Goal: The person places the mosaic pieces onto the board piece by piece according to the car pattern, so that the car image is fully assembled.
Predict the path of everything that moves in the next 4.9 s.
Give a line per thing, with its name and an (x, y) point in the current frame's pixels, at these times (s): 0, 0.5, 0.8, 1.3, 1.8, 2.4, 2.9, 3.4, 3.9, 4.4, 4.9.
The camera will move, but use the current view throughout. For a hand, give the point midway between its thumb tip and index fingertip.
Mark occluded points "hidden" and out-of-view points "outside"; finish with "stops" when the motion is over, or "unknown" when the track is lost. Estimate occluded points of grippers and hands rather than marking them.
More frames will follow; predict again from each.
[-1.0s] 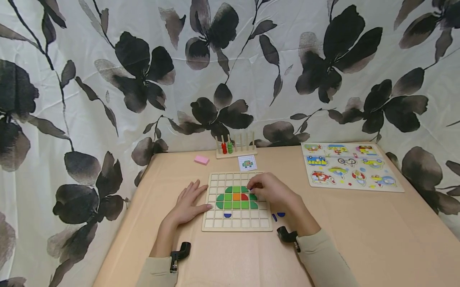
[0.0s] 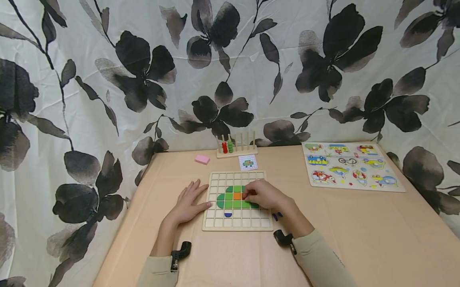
blue semicircle mosaic piece: (280, 214) (280, 214) (280, 214) (280, 214) (280, 214) (280, 214) (280, 214) (280, 214) (279, 209) (281, 197) (280, 196)
right hand: (243, 201) (238, 207) (231, 210) (224, 213) (224, 213) (224, 214) (243, 202) (278, 207) (278, 206) (280, 199) (278, 198)

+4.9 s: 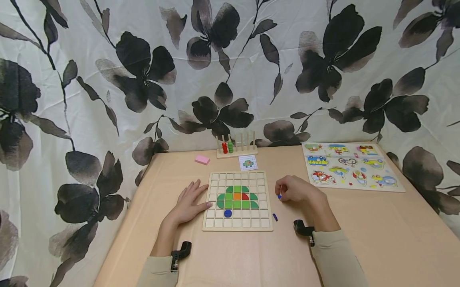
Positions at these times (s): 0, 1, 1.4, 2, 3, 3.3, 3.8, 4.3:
blue semicircle mosaic piece: (280, 196) (256, 187) (243, 207) (243, 214) stops
right hand: (278, 198) (253, 189) (240, 208) (240, 217) (261, 205) (274, 209) (272, 214) (272, 215)

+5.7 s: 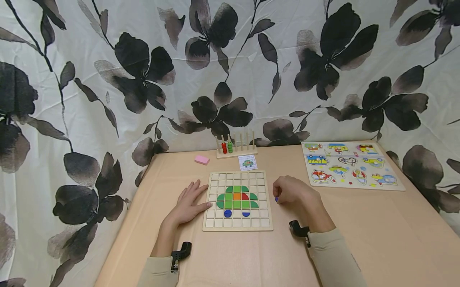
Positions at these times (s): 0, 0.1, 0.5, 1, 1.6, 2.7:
blue semicircle mosaic piece: (277, 199) (276, 199) (268, 186) (258, 190) (252, 192) (245, 211)
right hand: (277, 201) (277, 200) (266, 190) (255, 189) (250, 194) (242, 213)

